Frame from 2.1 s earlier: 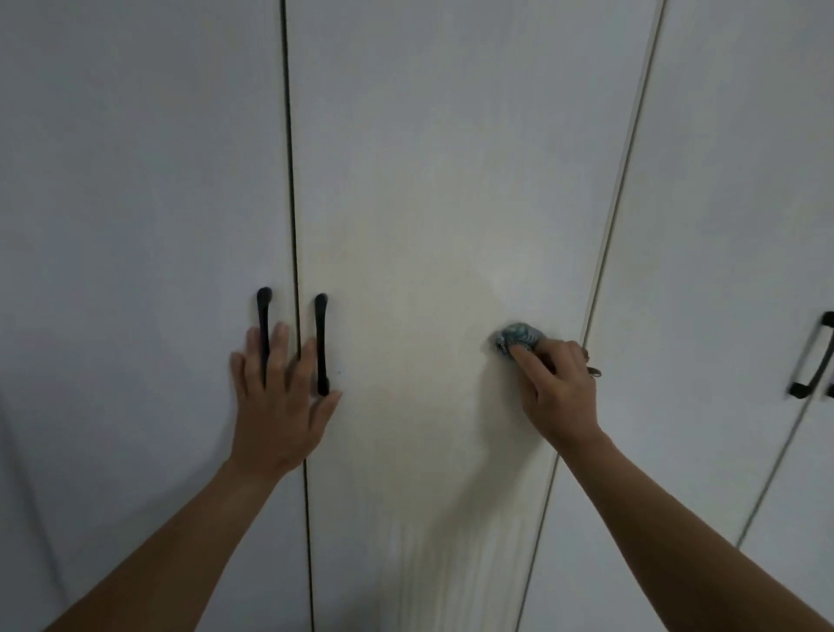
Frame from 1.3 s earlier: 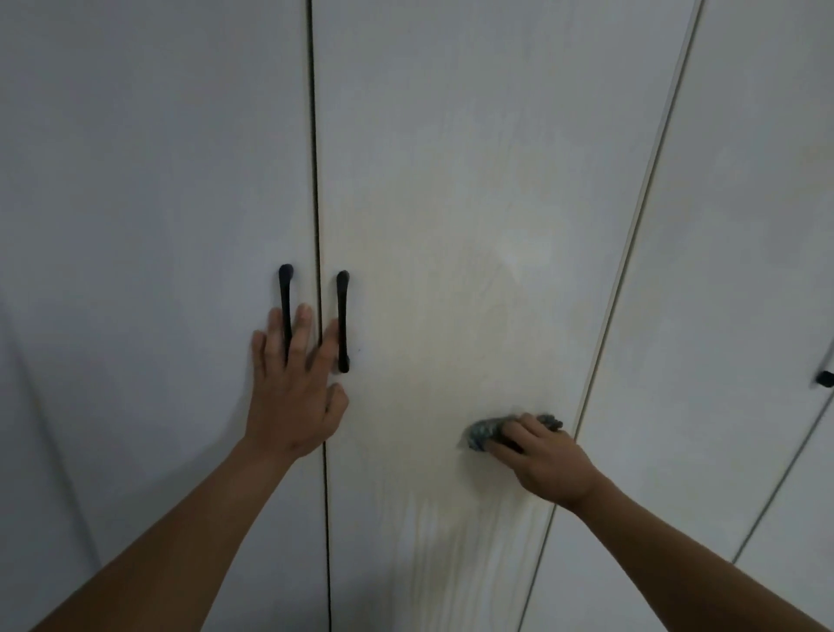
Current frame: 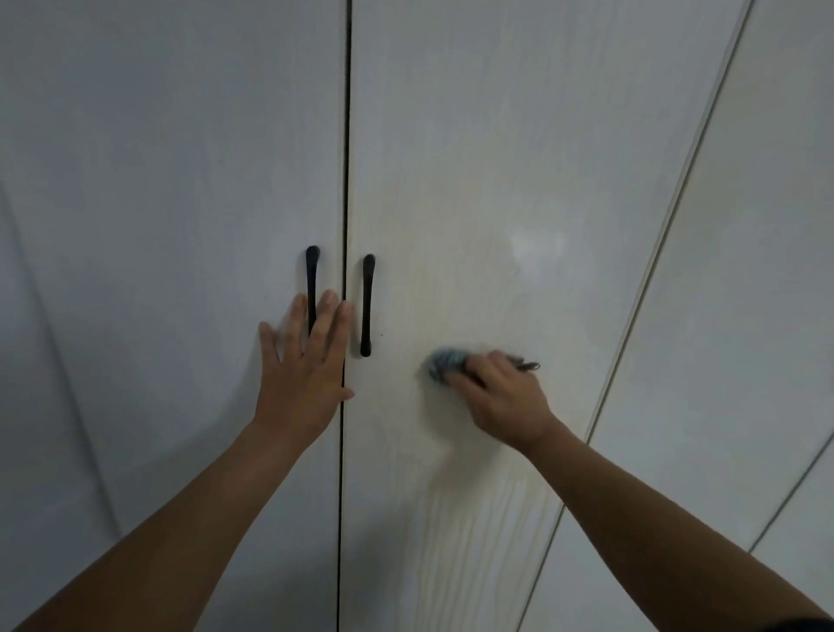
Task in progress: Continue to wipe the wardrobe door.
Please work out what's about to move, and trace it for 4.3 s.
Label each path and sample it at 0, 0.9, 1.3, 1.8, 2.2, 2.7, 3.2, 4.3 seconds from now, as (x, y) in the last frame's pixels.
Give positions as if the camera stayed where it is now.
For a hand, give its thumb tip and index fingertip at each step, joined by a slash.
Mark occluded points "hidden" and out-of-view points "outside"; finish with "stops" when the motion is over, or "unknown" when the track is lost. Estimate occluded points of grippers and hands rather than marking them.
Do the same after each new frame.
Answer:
blue-green cleaning cloth: (451, 364) (414, 268) (397, 340) (353, 351) (328, 306) (381, 338) (369, 469) (418, 409)
left hand: (345, 401)/(332, 307) (344, 405)/(334, 306) (334, 443)/(281, 360) (335, 429)/(286, 360) (327, 433)/(278, 362) (330, 428)/(283, 362) (336, 408)/(288, 359) (345, 414)/(287, 361)
right hand: (471, 372)/(454, 365) (426, 286)/(416, 273) (415, 349)/(404, 341) (370, 374)/(363, 358) (345, 326)/(334, 314) (397, 346)/(387, 344) (375, 473)/(373, 468) (431, 406)/(422, 409)

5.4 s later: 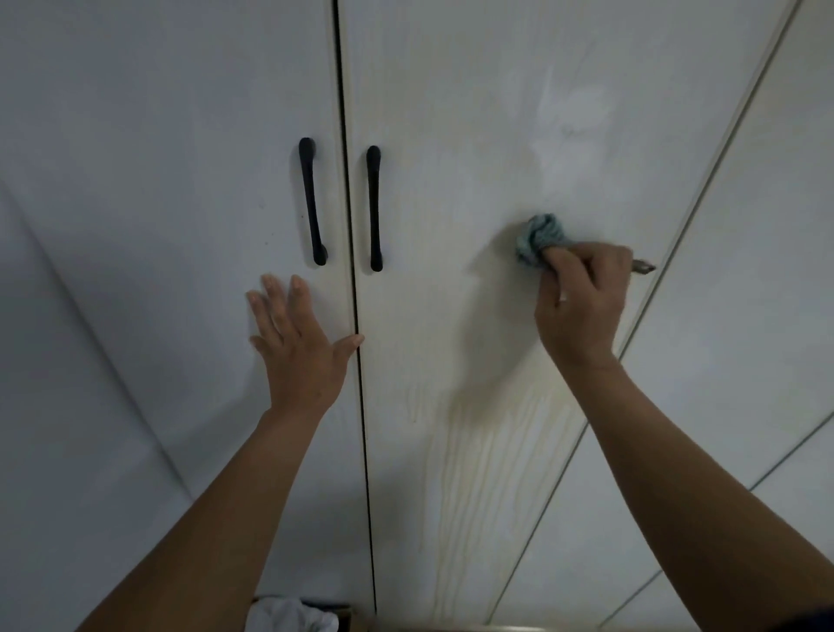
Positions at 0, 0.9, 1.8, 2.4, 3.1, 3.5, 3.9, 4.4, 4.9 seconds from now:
blue-green cleaning cloth: (543, 238) (498, 397) (585, 321) (577, 396) (555, 382) (482, 421) (439, 407) (431, 374) (410, 328)
left hand: (360, 335)/(288, 283) (358, 335)/(287, 284) (362, 335)/(289, 285) (364, 334)/(290, 283) (362, 340)/(289, 286) (364, 338)/(289, 284) (366, 337)/(298, 283) (366, 339)/(296, 285) (345, 350)/(301, 300)
right hand: (568, 257)/(557, 252) (518, 398)/(508, 398) (607, 335)/(598, 329) (573, 419)/(575, 407) (548, 400)/(551, 385) (498, 431)/(495, 419) (465, 408)/(451, 404) (454, 376)/(440, 374) (433, 331)/(422, 331)

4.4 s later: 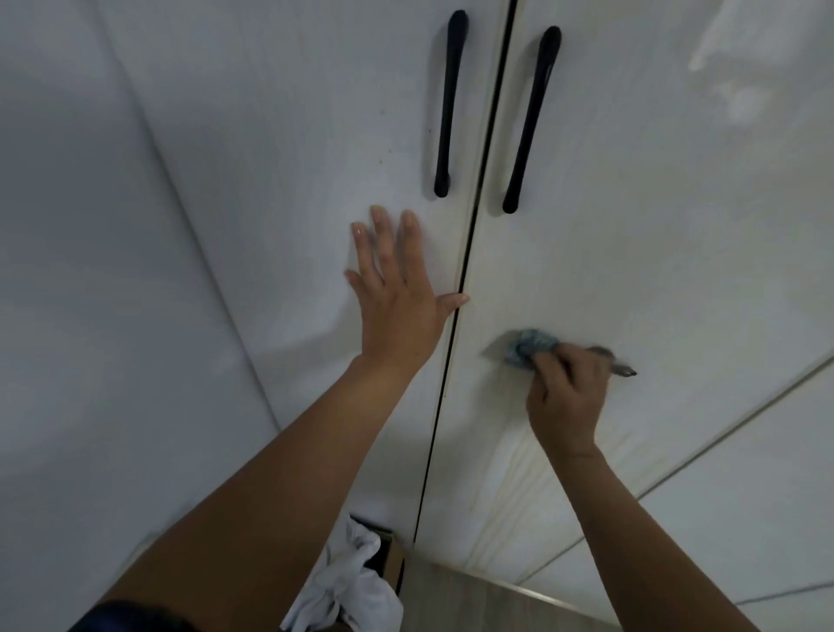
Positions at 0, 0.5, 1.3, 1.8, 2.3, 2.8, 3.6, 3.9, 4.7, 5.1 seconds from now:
blue-green cleaning cloth: (534, 347) (525, 289) (451, 402) (666, 290) (497, 429) (560, 369) (544, 453) (630, 406) (617, 452) (649, 448)
left hand: (469, 294)/(402, 218) (443, 303)/(404, 238) (445, 329)/(401, 273) (454, 369)/(396, 308) (447, 375)/(402, 326) (447, 393)/(412, 353) (445, 422)/(417, 381) (445, 425)/(418, 383) (443, 419)/(417, 374) (443, 418)/(418, 375)
right hand: (563, 354)/(546, 349) (554, 298)/(540, 296) (466, 400)/(458, 398) (704, 320)/(680, 311) (508, 430)/(502, 432) (588, 386)/(570, 371) (554, 460)/(553, 453) (643, 426)/(643, 408) (626, 465)/(626, 460) (659, 463)/(663, 457)

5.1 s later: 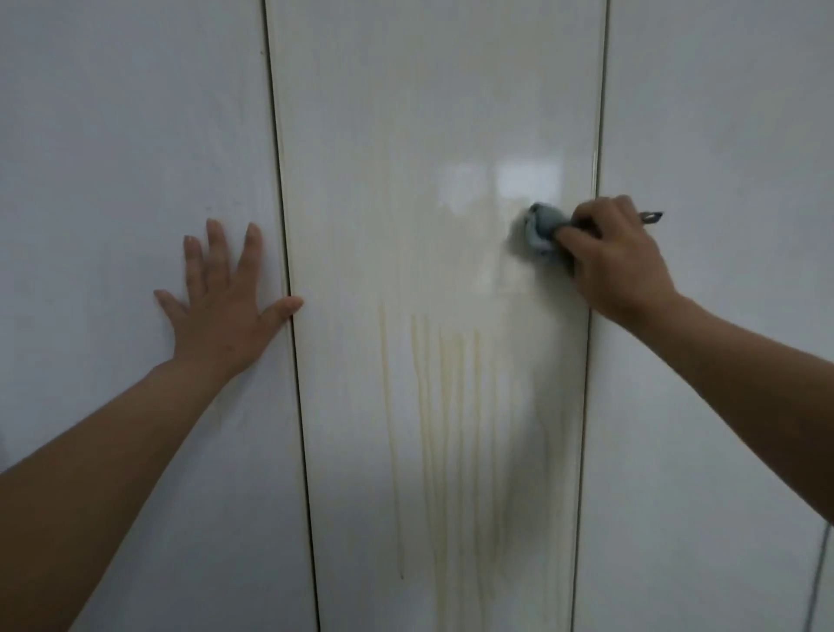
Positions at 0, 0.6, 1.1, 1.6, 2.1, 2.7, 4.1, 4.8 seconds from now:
blue-green cleaning cloth: (546, 229) (530, 368) (522, 504) (514, 507) (497, 337) (490, 366) (448, 424) (428, 462)
left hand: (297, 296)/(249, 232) (302, 320)/(250, 250) (312, 418)/(246, 333) (312, 418)/(249, 336) stops
right hand: (565, 241)/(564, 233) (557, 367)/(550, 364) (542, 494)/(540, 487) (529, 499)/(529, 494) (505, 363)/(501, 352) (498, 375)/(501, 372) (462, 422)/(464, 419) (443, 447)/(447, 448)

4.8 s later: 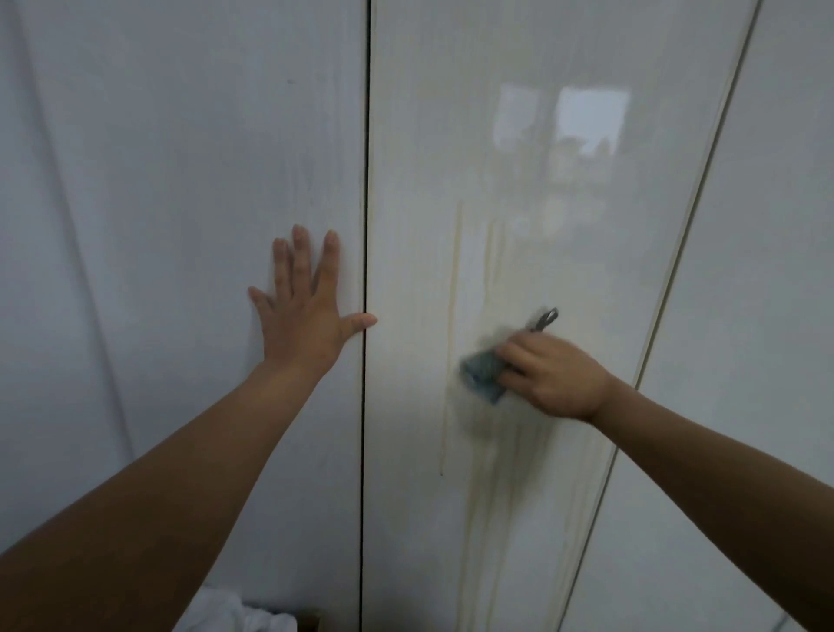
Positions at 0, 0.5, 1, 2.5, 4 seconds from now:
blue-green cleaning cloth: (485, 373) (473, 444) (533, 191) (435, 399) (404, 295)
right hand: (502, 360)/(504, 362) (488, 435)/(496, 442) (533, 212)/(535, 216) (450, 389)/(456, 394) (426, 291)/(425, 290)

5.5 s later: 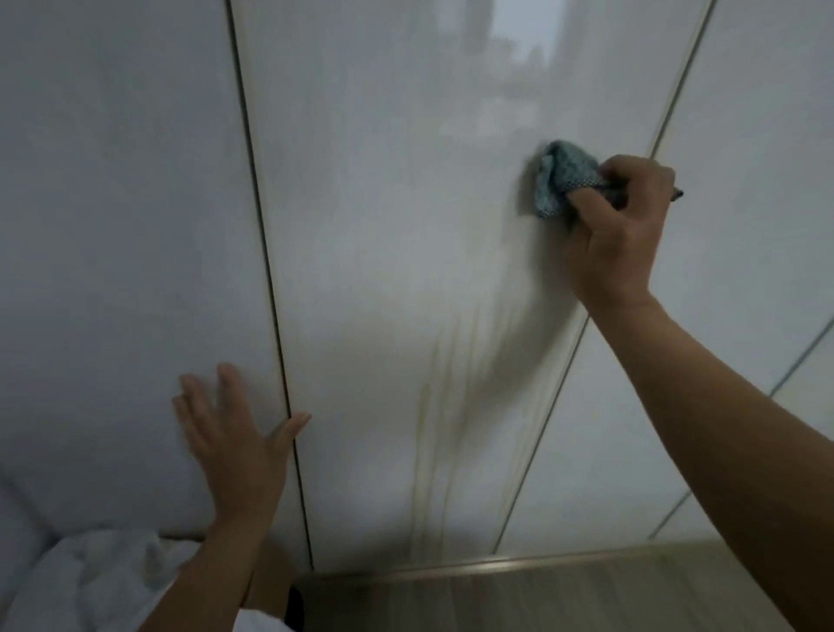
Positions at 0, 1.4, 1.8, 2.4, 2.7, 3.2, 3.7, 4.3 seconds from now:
blue-green cleaning cloth: (568, 180) (517, 430) (519, 460) (512, 481) (607, 259) (485, 331) (492, 329) (479, 355)
left hand: (306, 411)/(219, 366) (307, 418)/(225, 372) (318, 478)/(248, 402) (325, 479)/(250, 411) (314, 468)/(263, 419) (312, 463)/(268, 417) (314, 477)/(257, 418) (316, 475)/(259, 418)
right hand: (580, 196)/(579, 184) (533, 432)/(531, 428) (534, 475)/(527, 462) (519, 501)/(518, 482) (609, 293)/(607, 267) (501, 333)/(497, 330) (505, 337)/(501, 332) (483, 376)/(482, 372)

